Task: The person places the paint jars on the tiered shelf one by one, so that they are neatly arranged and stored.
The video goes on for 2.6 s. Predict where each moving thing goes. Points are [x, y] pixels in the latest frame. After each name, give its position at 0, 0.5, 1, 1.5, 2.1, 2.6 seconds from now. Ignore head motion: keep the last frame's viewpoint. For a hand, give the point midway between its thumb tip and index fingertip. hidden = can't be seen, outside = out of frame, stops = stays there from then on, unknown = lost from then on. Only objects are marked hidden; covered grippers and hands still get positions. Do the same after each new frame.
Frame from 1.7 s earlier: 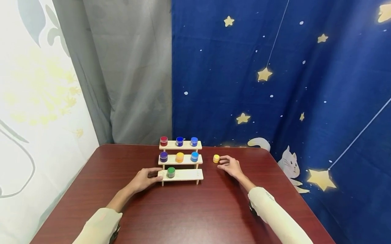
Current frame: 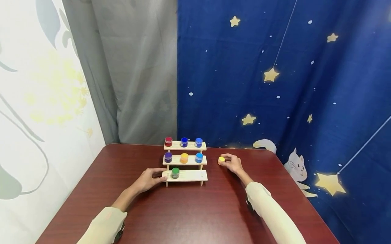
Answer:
yellow paint jar: [221, 161] [221, 162] [218, 166] [213, 168] [204, 171] [194, 173]
right hand: [217, 160] [217, 161] [214, 165] [208, 168] [199, 170] [190, 172]

